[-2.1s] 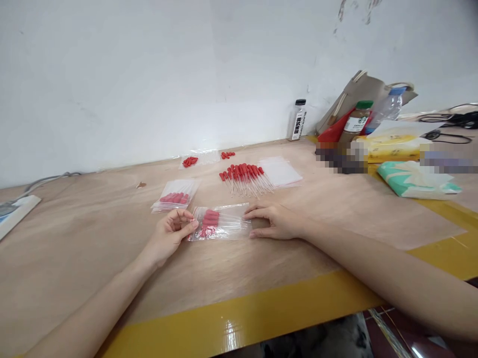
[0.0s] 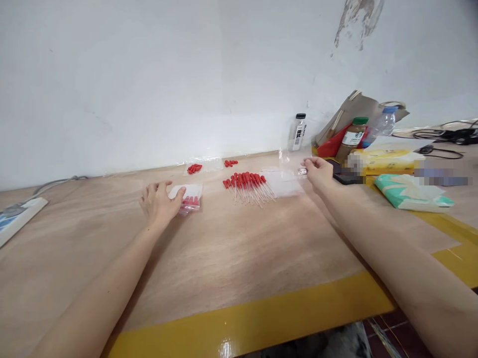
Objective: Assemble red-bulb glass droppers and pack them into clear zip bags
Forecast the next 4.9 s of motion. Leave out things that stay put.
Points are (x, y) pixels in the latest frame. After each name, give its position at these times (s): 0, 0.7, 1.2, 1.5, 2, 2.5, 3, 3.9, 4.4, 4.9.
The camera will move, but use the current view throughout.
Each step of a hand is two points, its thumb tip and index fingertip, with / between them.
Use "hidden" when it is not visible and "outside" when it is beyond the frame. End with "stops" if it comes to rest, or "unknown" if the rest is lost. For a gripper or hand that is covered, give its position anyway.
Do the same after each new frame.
clear zip bag: (292, 168) (256, 239) (256, 250) (254, 249) (253, 239) (255, 236) (256, 235) (257, 228) stops
left hand: (184, 188)/(172, 183) (230, 232)/(231, 221) (245, 212)/(243, 211) (245, 265)/(250, 244) (225, 231)/(222, 234) (225, 246)/(237, 241) (231, 252)/(240, 240) (230, 255)/(244, 241) (225, 190)/(222, 188) unknown
right hand: (304, 161)/(301, 160) (261, 225)/(253, 212) (260, 227)/(257, 199) (266, 238)/(254, 213) (255, 250)/(249, 232) (256, 245)/(260, 231) (258, 246)/(252, 226) (268, 237)/(255, 212) stops

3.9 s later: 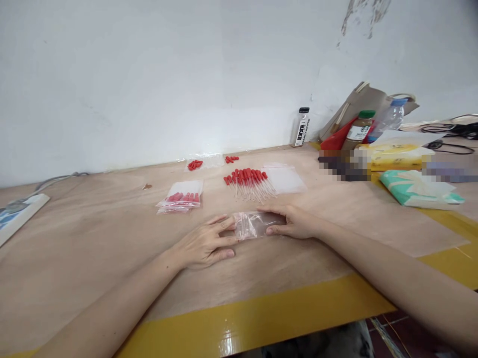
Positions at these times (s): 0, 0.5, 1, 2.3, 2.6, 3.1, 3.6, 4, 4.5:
clear zip bag: (258, 225) (256, 224) (254, 225) (253, 223) (252, 227) (251, 227) (242, 227) stops
red-bulb glass dropper: (229, 187) (229, 187) hidden (223, 218) (235, 224) (239, 226) (242, 231) stops
left hand: (231, 252)/(245, 238) (226, 187)/(222, 184) unknown

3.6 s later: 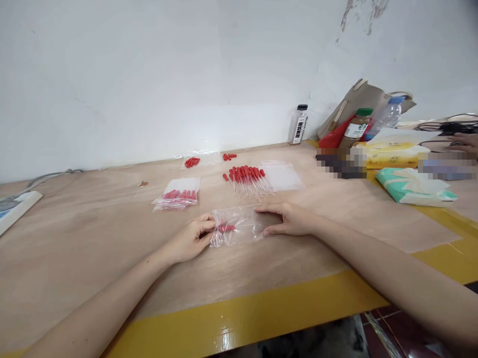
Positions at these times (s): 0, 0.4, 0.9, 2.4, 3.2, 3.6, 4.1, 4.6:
red-bulb glass dropper: (229, 184) (229, 184) (226, 183) (183, 207) (208, 219) (222, 223) (234, 225) (239, 225)
left hand: (221, 233)/(228, 231) (221, 232)/(222, 228) (234, 181)/(226, 181) (193, 209)/(163, 189) (202, 220)/(196, 217) (209, 227)/(212, 217) (215, 227)/(214, 213) (218, 222)/(215, 210)

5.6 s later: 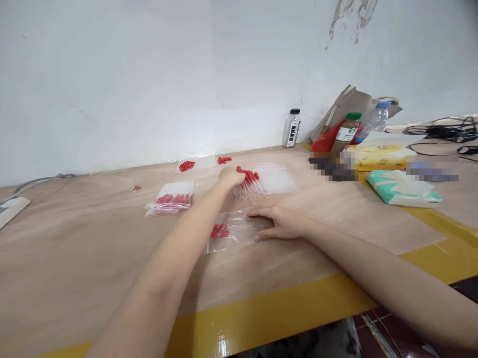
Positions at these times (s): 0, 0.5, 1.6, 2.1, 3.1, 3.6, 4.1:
red-bulb glass dropper: hidden (169, 210) (207, 224) (226, 230) (232, 225) stops

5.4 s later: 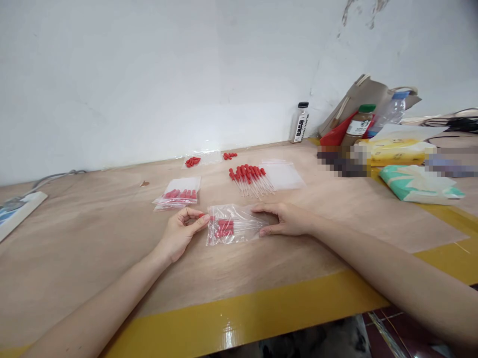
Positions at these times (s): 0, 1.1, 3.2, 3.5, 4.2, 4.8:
red-bulb glass dropper: (221, 219) (234, 216) (235, 218) (235, 218) (235, 218) hidden
red-bulb glass dropper: hidden hidden hidden hidden (188, 208) (220, 213)
left hand: (211, 218)/(203, 217) (218, 221)/(215, 217) unknown

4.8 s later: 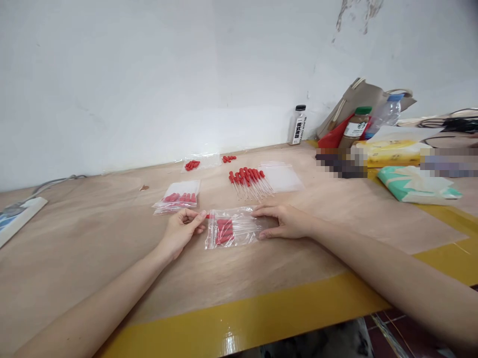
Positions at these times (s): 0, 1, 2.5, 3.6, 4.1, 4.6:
clear zip bag: (235, 227) (239, 225) (222, 225) (203, 192) stops
clear zip bag: (282, 177) (282, 177) (282, 177) (284, 175) (277, 195) (245, 224)
red-bulb glass dropper: (220, 216) (236, 215) hidden hidden hidden hidden
left hand: (208, 213)/(201, 218) (216, 231)/(214, 217) (220, 226)/(211, 221) (234, 209)/(234, 210) (270, 202)/(269, 197) (229, 225)/(227, 204)
right hand: (263, 241)/(250, 217) (265, 242)/(249, 219) (262, 220)/(255, 209) (302, 169)/(301, 159) (294, 188)/(284, 180) (282, 186)/(288, 179)

